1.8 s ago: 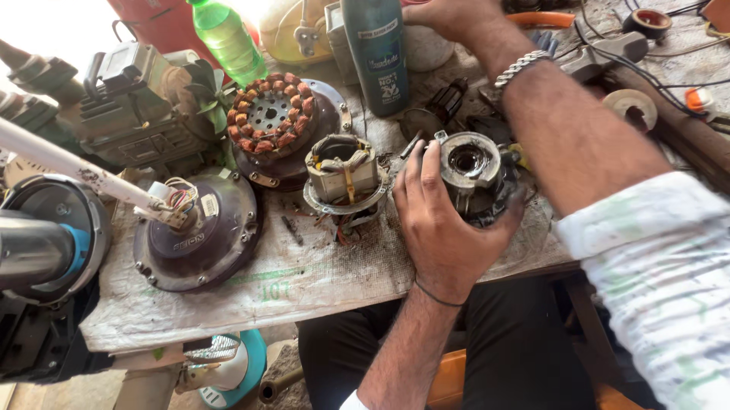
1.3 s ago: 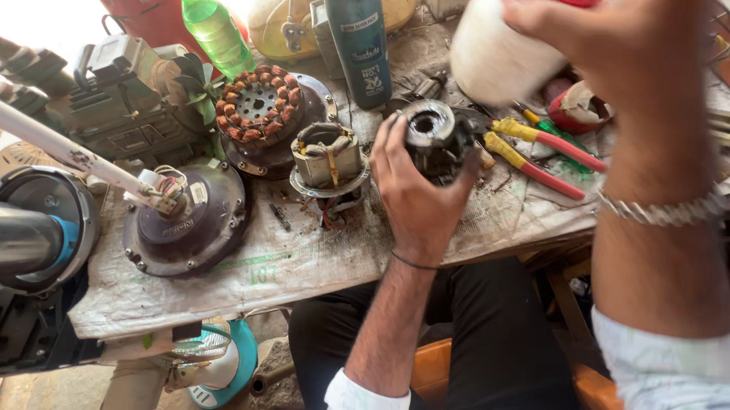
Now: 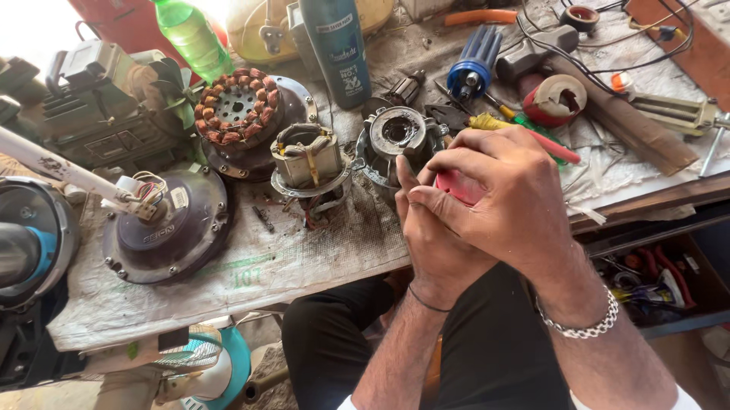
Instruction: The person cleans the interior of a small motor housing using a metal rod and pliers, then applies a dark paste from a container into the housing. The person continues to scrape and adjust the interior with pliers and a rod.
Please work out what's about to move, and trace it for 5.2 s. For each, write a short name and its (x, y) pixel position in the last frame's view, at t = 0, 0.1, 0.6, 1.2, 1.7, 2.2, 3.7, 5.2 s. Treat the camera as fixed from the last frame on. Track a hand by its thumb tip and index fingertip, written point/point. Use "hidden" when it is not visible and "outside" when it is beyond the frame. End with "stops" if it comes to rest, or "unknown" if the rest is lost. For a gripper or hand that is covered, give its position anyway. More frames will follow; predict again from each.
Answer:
white plastic jar: (456, 211) (470, 220) (470, 212) (463, 201) (464, 195) (468, 196) (459, 194) (457, 192)
red jar lid: (461, 188) (476, 191) (477, 180) (471, 182) (474, 183) (493, 83) (473, 88) (473, 88)
left hand: (510, 207)/(453, 159) (522, 222)/(414, 163) (521, 225)/(385, 173) (522, 224)/(388, 170) (517, 221)/(391, 171) (513, 223)/(402, 174) (515, 226)/(414, 172) (514, 232)/(402, 175)
right hand: (426, 205)/(437, 175) (429, 206)/(425, 181) (451, 231)/(445, 129) (469, 230)/(465, 148) (460, 231)/(438, 137) (479, 122)/(488, 41) (487, 192)/(492, 176) (509, 249)/(487, 221)

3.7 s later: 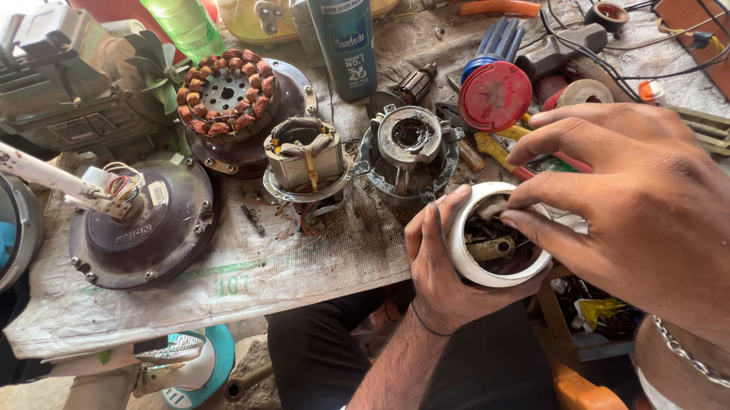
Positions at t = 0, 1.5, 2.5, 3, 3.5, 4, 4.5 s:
round metal motor housing: (408, 150) (408, 150) (408, 150) (408, 150) (452, 181) (441, 189) (439, 185)
white plastic jar: (498, 236) (498, 234) (424, 13) (411, 27) stops
thin metal nail-like rod: hidden (506, 247) (496, 99) (490, 7) (473, 152) (466, 182) (459, 184)
left hand: (546, 265)/(439, 199) (546, 273)/(426, 202) (535, 254)/(430, 202) (474, 158)/(369, 121) (484, 192)/(402, 144) (476, 196)/(411, 177) (475, 194)/(407, 167)
right hand: (523, 229)/(531, 210) (539, 291)/(516, 258) (437, 4)/(439, 2) (499, 22)/outside (488, 142)/(486, 129) (478, 174)/(476, 162) (471, 165)/(466, 149)

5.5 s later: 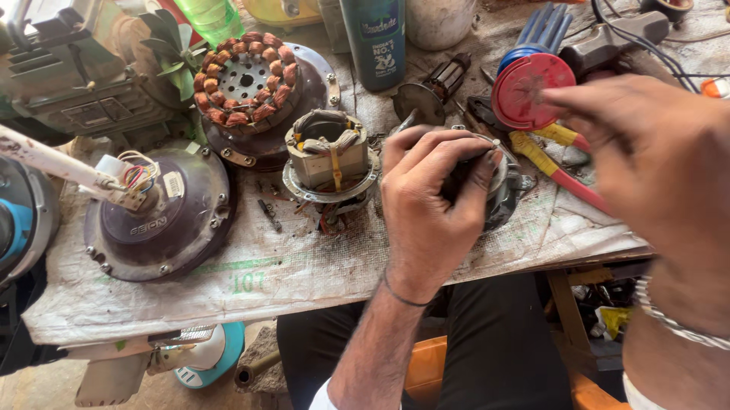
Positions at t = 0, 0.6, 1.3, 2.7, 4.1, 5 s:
round metal motor housing: (485, 188) (509, 202) (512, 228) (509, 229) (516, 241) (528, 256)
pliers with yellow-taped red handles: (534, 141) (559, 127) (632, 134) outside outside (682, 120)
thin metal nail-like rod: (494, 146) (498, 147) (504, 156) (503, 152) (505, 165) (512, 170)
left hand: (493, 156)/(489, 148) (497, 159)/(490, 155) (499, 173)/(494, 162) (501, 176)/(493, 164) (503, 179)/(499, 165) (508, 193)/(503, 176)
right hand: (561, 121)/(545, 101) (568, 145)/(578, 127) (637, 171)/(658, 87) (638, 160)/(633, 122) (645, 156)/(652, 125) (647, 214)/(671, 121)

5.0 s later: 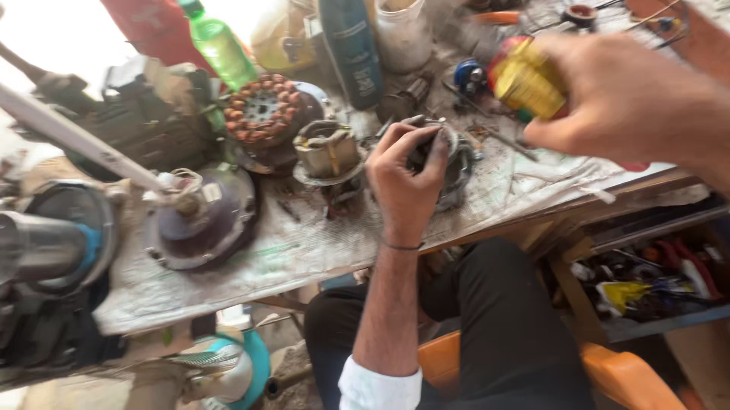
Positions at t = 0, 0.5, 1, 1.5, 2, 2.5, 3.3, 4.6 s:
round metal motor housing: (448, 163) (453, 178) (444, 165) (447, 172) (446, 179) (449, 172) stops
pliers with yellow-taped red handles: (522, 74) (523, 113) (502, 115) (527, 115) (485, 146) (593, 33) (499, 134) (666, 29)
left hand: (441, 139)/(436, 128) (455, 138)/(445, 130) (470, 158)/(445, 130) (462, 154)/(444, 134) (445, 139)/(438, 131) (443, 139)/(437, 132) (448, 133)/(443, 124) (447, 139)/(442, 129)
right hand: (540, 143)/(540, 83) (541, 160)/(556, 90) (532, 151)/(535, 91) (538, 170)/(539, 85) (536, 182)/(526, 105) (564, 130)/(581, 148) (543, 179)/(537, 105) (594, 110)/(601, 104)

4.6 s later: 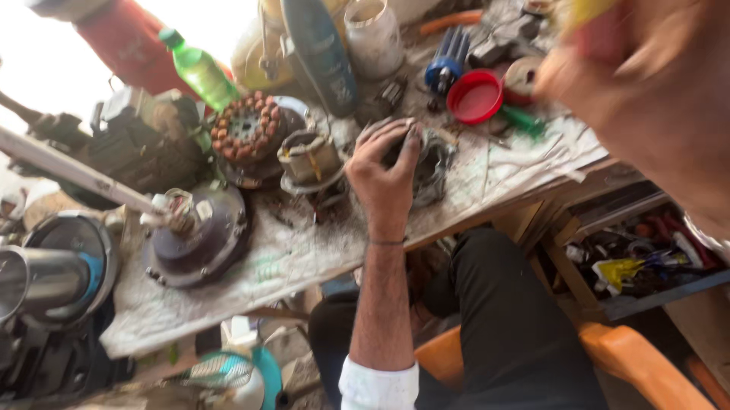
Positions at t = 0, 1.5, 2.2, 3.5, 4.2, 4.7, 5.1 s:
round metal motor housing: (424, 169) (420, 169) (408, 143) (408, 138) (417, 164) (421, 135) (419, 143)
pliers with yellow-taped red handles: (593, 14) (464, 106) (492, 112) (495, 153) (533, 158) (523, 144) (553, 129)
thin metal nail-like rod: (411, 124) hidden hidden (423, 133) (445, 172) (443, 124) (479, 101)
left hand: (415, 136)/(411, 126) (418, 135)/(411, 128) (439, 142)/(374, 107) (445, 128)/(381, 121) (439, 185)/(421, 129) (448, 130)/(399, 102) (447, 147)/(406, 115)
right hand: (542, 94)/(549, 88) (530, 152)/(532, 118) (525, 148)/(531, 113) (532, 196)/(529, 167) (576, 153)/(541, 117) (556, 173)/(541, 117) (557, 159)/(565, 110)

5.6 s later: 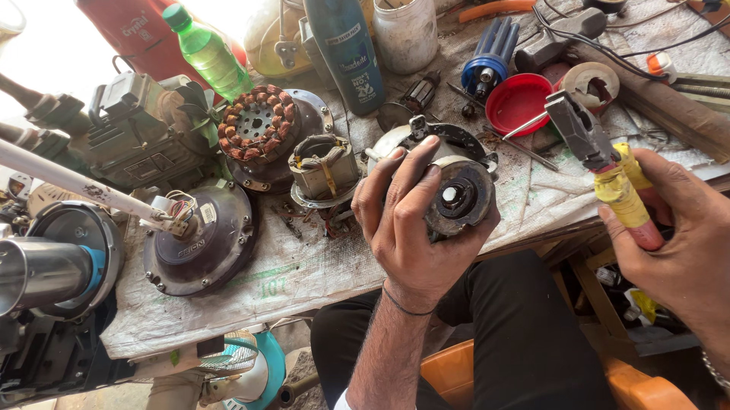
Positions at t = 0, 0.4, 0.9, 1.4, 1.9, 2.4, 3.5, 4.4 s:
round metal motor housing: (451, 182) (424, 182) (431, 180) (419, 181) (418, 170) (419, 175) (433, 180) (438, 190)
pliers with yellow-taped red handles: (610, 173) (588, 177) (601, 160) (596, 166) (591, 167) (556, 170) (529, 142) (483, 139)
thin metal nail-like rod: (526, 126) (513, 127) (541, 106) (531, 109) (526, 113) (459, 152) (428, 141) (434, 148)
left hand: (485, 185)/(440, 178) (451, 184)/(389, 154) (349, 168)/(385, 144) (347, 173)/(381, 140) (461, 179)/(379, 134) (465, 174)/(394, 145) (434, 158)/(416, 140) (436, 151)/(428, 143)
right hand: (602, 209)/(627, 153) (576, 218)/(600, 164) (577, 209)/(597, 156) (571, 206)/(593, 154) (571, 204)/(591, 151) (603, 202)/(578, 148) (609, 173)/(563, 114) (534, 174)/(523, 121)

